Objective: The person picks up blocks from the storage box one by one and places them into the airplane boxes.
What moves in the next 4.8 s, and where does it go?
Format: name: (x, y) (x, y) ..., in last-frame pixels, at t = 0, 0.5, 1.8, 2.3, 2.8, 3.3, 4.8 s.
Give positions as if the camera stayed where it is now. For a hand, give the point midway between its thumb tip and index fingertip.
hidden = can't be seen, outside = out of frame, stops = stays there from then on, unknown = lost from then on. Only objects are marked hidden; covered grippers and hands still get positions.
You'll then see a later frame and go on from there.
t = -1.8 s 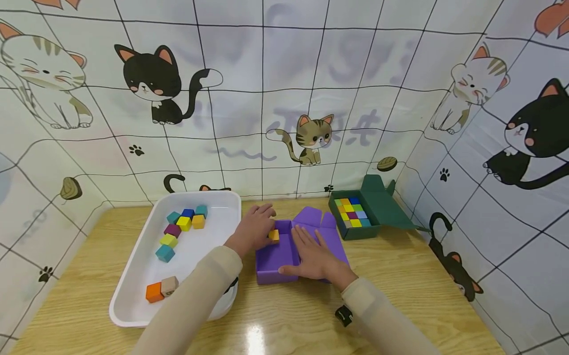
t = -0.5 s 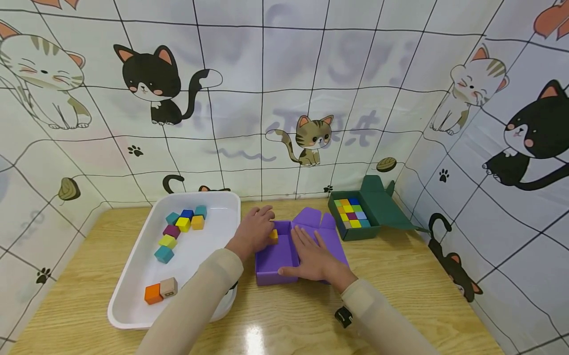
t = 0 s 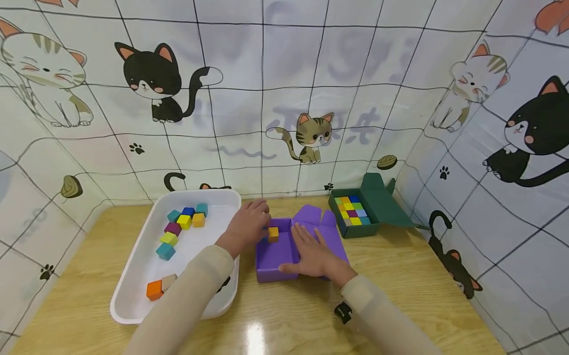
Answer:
tan wooden block: (169, 282) (169, 282) (171, 282) (177, 269) (217, 240) (264, 227) hidden
left hand: (269, 230) (219, 225) (173, 287) (180, 273) (220, 242) (266, 230) (290, 229)

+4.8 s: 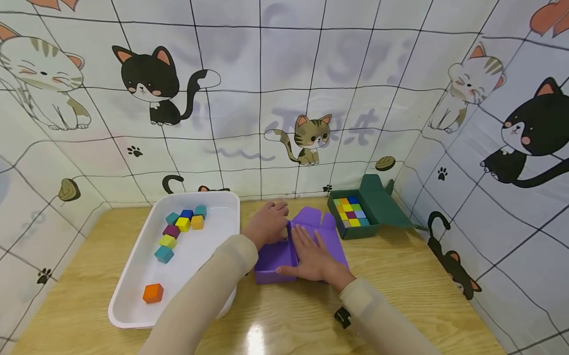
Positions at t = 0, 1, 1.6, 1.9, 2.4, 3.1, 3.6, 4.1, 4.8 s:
bright orange block: (153, 293) (153, 293) (153, 293) (153, 293) (153, 293) (153, 295) (154, 291) (168, 269) (212, 241)
left hand: (288, 231) (283, 236) (281, 233) (262, 228) (183, 251) (158, 298) (156, 293) (171, 274) (214, 243)

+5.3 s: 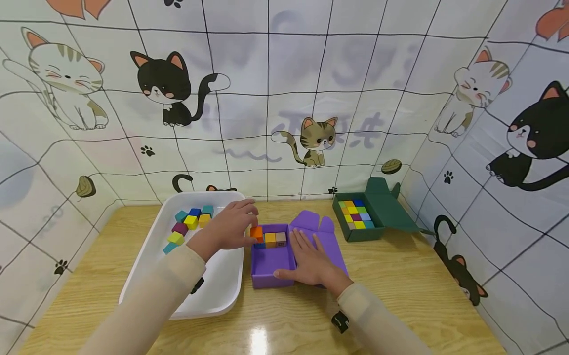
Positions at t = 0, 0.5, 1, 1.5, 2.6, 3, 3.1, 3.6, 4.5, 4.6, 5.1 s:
bright orange block: (257, 234) (261, 243) (261, 246) (262, 249) stops
teal block: (170, 248) (170, 248) (170, 248) (170, 248) (170, 248) (170, 248) (170, 248) (175, 250) (184, 245) (187, 242) (216, 227)
left hand: (259, 236) (264, 247) (264, 246) (264, 243) (210, 220) (182, 241) (179, 244) (179, 246) (186, 246) (188, 243) (216, 229)

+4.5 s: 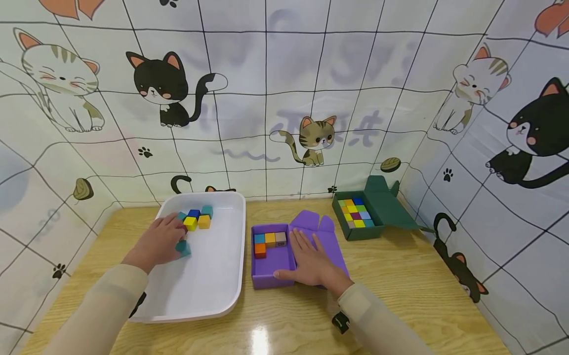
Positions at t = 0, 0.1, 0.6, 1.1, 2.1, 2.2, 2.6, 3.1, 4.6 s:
teal block: (183, 248) (186, 244) (215, 229) (255, 228) (271, 246) stops
left hand: (185, 248) (188, 245) (215, 230) (257, 229) (274, 245) (274, 245) (276, 244) (276, 242) (177, 240)

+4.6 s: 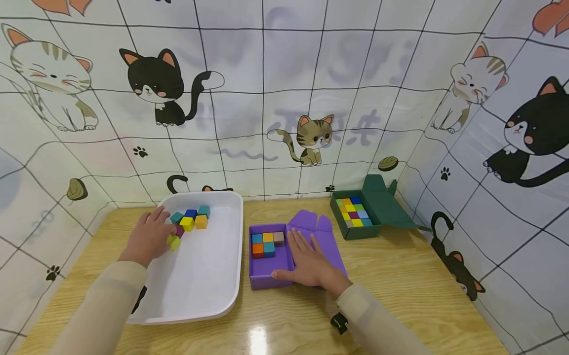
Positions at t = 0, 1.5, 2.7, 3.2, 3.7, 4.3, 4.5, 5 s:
yellow-green block: (173, 242) (182, 240) (273, 236) (282, 243) stops
left hand: (173, 240) (180, 239) (274, 237) (284, 245) (284, 245) (270, 233) (246, 224) (184, 225)

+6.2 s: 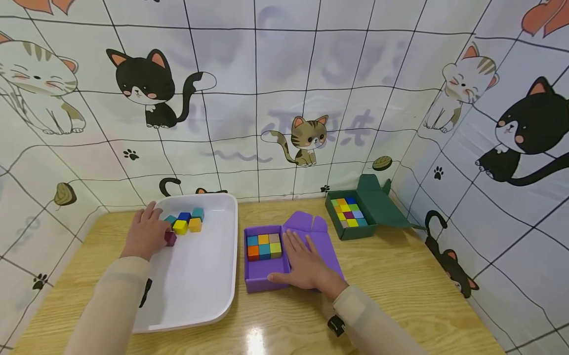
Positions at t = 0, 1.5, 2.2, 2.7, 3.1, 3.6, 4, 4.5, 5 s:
magenta block: (170, 238) (220, 231) (255, 246) (257, 253) stops
left hand: (169, 237) (220, 233) (258, 248) (260, 251) (260, 249) (260, 247) (261, 239) (214, 225) (195, 225)

